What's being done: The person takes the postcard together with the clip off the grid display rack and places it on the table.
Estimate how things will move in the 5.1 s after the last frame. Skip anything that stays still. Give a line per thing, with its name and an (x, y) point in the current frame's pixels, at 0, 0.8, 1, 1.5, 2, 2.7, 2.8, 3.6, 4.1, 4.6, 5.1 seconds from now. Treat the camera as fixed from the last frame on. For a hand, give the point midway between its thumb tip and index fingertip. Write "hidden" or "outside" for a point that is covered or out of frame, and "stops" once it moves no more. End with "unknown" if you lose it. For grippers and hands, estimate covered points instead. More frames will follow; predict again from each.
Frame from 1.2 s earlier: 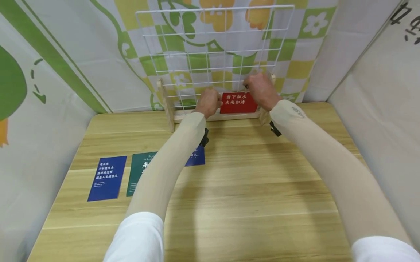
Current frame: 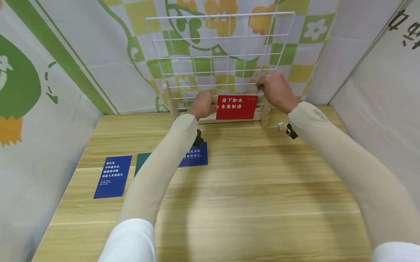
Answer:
red postcard with white text: (236, 107) (218, 113) (214, 116) (204, 120) (200, 125) (194, 138) (193, 140) (188, 155) (189, 162) (188, 169) (187, 176)
small purple clip: (259, 89) (273, 95) (277, 97) (283, 104) (294, 109) (306, 121) (307, 124) (310, 134) stops
left hand: (209, 109) (193, 116) (188, 117) (179, 124) (172, 130) (168, 142) (166, 144) (162, 159) (163, 165) (161, 172) (160, 178)
right hand: (251, 87) (265, 94) (269, 96) (277, 101) (285, 108) (298, 119) (299, 121) (303, 130) stops

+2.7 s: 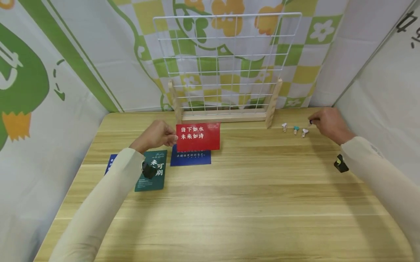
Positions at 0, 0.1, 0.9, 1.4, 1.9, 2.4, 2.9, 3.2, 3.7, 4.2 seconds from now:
red postcard with white text: (198, 137) (197, 139) (192, 154) (193, 161) (191, 168) (190, 175) (191, 180) (190, 185) stops
small purple clip: (311, 122) (312, 126) (314, 135) (316, 137) (315, 137) (314, 136) stops
left hand: (172, 140) (171, 142) (166, 157) (167, 163) (165, 170) (164, 176) (164, 182) stops
right hand: (302, 120) (303, 122) (308, 131) (309, 132) (308, 132) (306, 131) (304, 132) stops

